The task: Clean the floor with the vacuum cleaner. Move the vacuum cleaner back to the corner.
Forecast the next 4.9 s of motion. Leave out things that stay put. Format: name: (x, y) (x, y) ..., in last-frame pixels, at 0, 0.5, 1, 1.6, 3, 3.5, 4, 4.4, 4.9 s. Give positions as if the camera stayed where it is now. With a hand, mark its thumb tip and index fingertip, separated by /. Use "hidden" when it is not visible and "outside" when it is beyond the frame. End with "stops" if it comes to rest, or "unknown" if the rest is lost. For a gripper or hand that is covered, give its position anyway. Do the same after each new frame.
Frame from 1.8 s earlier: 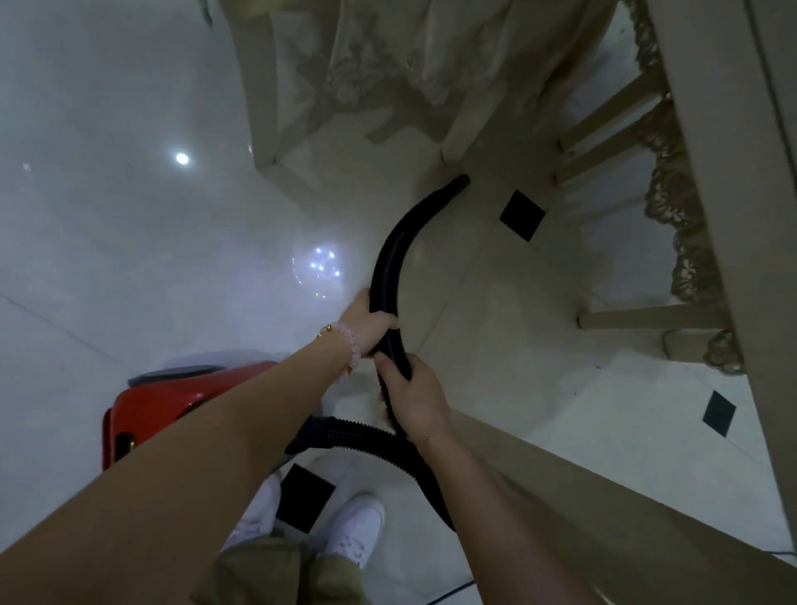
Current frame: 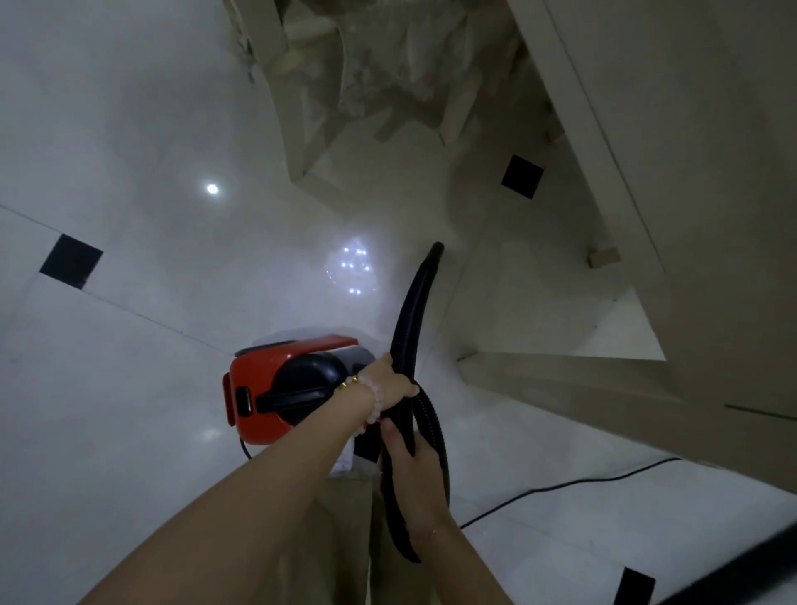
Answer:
red canister vacuum cleaner: (296, 388) (296, 388) (296, 388) (296, 388) (296, 388) (296, 388) (296, 388) (280, 386) (155, 528)
black ribbed vacuum hose: (401, 399) (403, 427) (433, 401) (403, 384) (312, 362) (318, 358) (341, 378) (328, 379) (256, 476)
right hand: (382, 419)/(369, 423) (386, 430)/(378, 429) (415, 409)/(396, 425) (382, 413)/(375, 431) (296, 368)/(309, 372) (307, 368)/(317, 373) (328, 386)/(338, 387) (312, 382)/(321, 386) (179, 438)/(219, 474)

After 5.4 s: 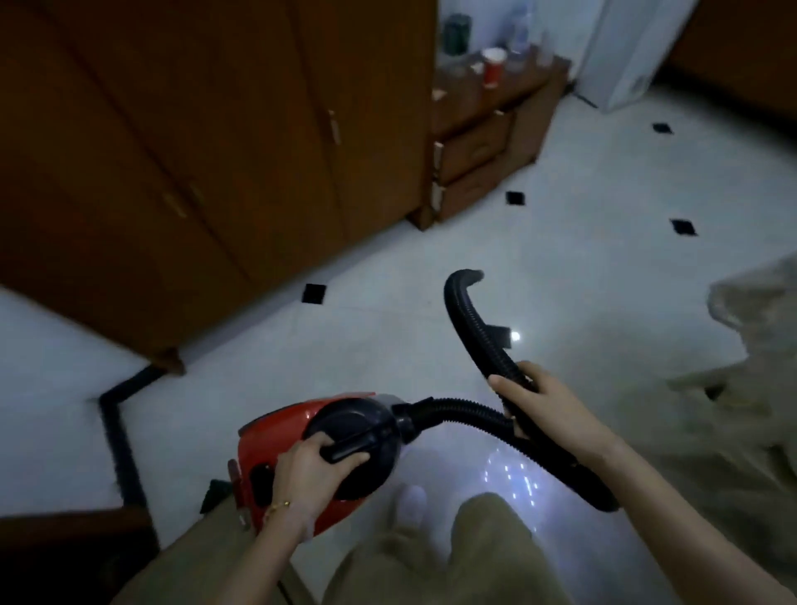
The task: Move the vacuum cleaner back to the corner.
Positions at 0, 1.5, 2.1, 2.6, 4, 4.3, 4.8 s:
red canister vacuum cleaner: (324, 452) outside outside hidden hidden hidden hidden
black ribbed vacuum hose: (526, 412) outside hidden hidden hidden hidden hidden
left hand: (369, 452)/(349, 452) outside unknown
right hand: (490, 379)/(498, 387) outside unknown

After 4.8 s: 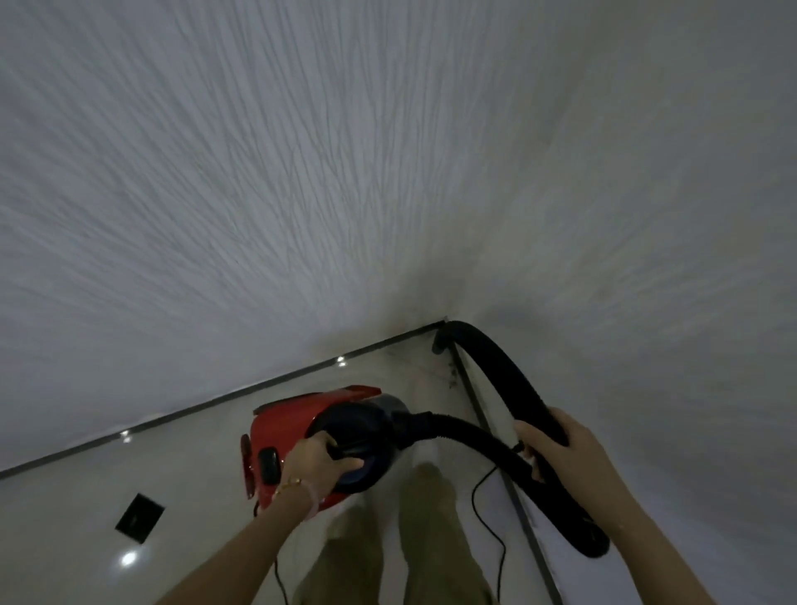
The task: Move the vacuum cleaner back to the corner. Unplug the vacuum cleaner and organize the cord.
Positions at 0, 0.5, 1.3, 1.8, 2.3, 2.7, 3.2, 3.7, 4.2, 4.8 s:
red canister vacuum cleaner: (326, 442) (380, 375) (389, 387) (388, 393) (385, 379) (384, 364) (384, 364) (387, 360) (388, 356) (376, 367)
black ribbed vacuum hose: (542, 430) (502, 331) (503, 371) (514, 387) (496, 347) (490, 345) (485, 347) (486, 347) (487, 351) (501, 362)
left hand: (362, 459)/(343, 449) (398, 380)/(383, 374) (402, 396)/(389, 390) (402, 402)/(388, 397) (402, 381)/(385, 380) (397, 361)/(380, 361) (396, 363)/(383, 360) (386, 364)/(381, 359) (373, 361)/(370, 360) (372, 376)/(380, 357)
right hand: (512, 422)/(513, 424) (489, 335)/(489, 340) (497, 382)/(502, 398) (502, 385)/(508, 406) (484, 344)/(486, 353) (480, 351)/(481, 356) (475, 356)/(477, 361) (479, 353)/(483, 357) (497, 363)/(500, 355) (456, 466)/(482, 454)

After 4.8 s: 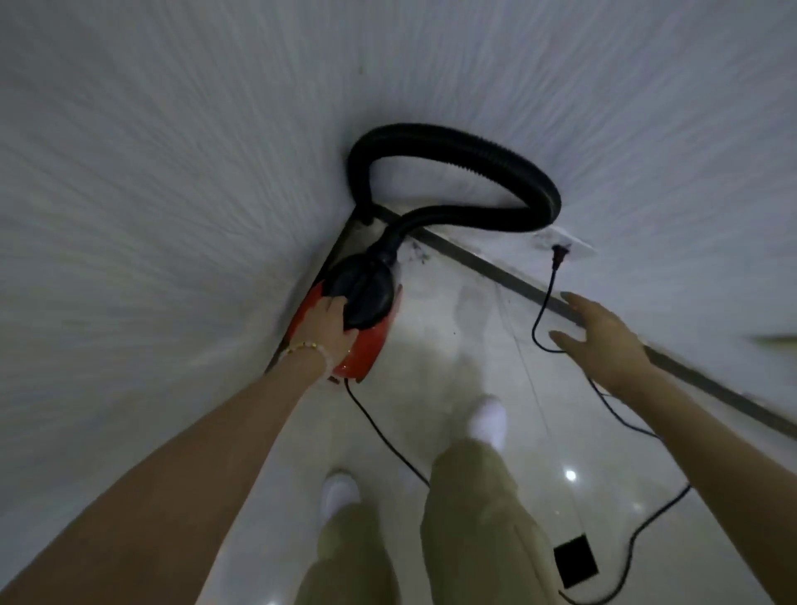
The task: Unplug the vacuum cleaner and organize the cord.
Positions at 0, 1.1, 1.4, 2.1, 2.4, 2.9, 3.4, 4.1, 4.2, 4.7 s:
black power cord with plug: (629, 424) (629, 424) (521, 373) (484, 385) (486, 410) (502, 417) (484, 393) (488, 420) (473, 425) (438, 459)
left hand: (355, 326)/(340, 296) (362, 301)/(368, 274) (364, 301)/(372, 275) (364, 295)/(372, 269) (367, 275)/(373, 250) (432, 319)/(445, 296) (448, 326)/(447, 328) (439, 375)/(439, 372) (448, 391)/(447, 390) (420, 324)/(428, 335)
right hand: (548, 337)/(561, 298) (547, 303)/(577, 282) (549, 268)/(559, 261) (532, 289)/(518, 288) (510, 311)/(508, 294) (484, 323)/(475, 318) (480, 371)/(477, 368) (515, 371)/(498, 371) (497, 372)/(482, 369) (463, 397)/(446, 396)

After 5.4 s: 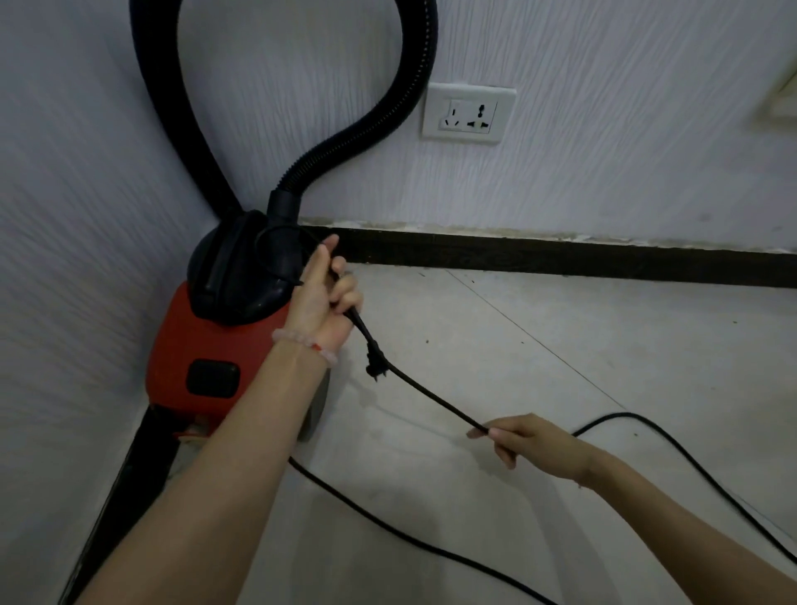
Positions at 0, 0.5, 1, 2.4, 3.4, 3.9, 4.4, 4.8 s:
black power cord with plug: (417, 387) (433, 388) (392, 368) (373, 361) (390, 390) (426, 387) (410, 340) (428, 257)
left hand: (327, 245)/(342, 241) (469, 378)/(464, 376) (412, 334)/(423, 323) (383, 309)/(389, 314) (408, 361)/(420, 351) (451, 373)/(444, 363) (421, 309)/(434, 306) (435, 213)/(447, 211)
right hand: (487, 428)/(467, 439) (457, 357)/(455, 364) (491, 369)/(471, 367) (491, 422)/(476, 430) (521, 387)/(517, 382) (446, 400)/(447, 421) (490, 389)/(471, 390) (538, 333)/(512, 336)

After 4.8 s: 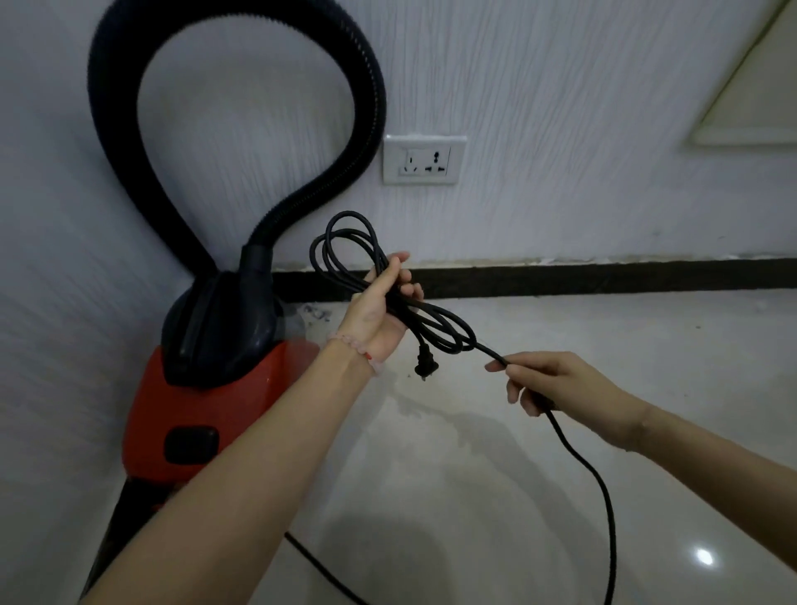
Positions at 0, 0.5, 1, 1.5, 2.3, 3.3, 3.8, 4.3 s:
black power cord with plug: (396, 299) (403, 247) (458, 340) (392, 288) (437, 297) (342, 270) (335, 299) (344, 461)
left hand: (400, 257)/(410, 255) (391, 200)/(400, 190) (499, 332)/(503, 331) (426, 255)/(430, 244) (472, 265)/(480, 270) (330, 212)/(316, 244) (333, 245)/(318, 266) (375, 423)/(378, 429)
right hand: (506, 363)/(483, 368) (506, 365)/(487, 390) (482, 328)/(482, 321) (546, 261)/(532, 265) (453, 313)/(432, 288) (443, 452)/(432, 460) (424, 419)/(409, 428) (370, 392)/(369, 383)

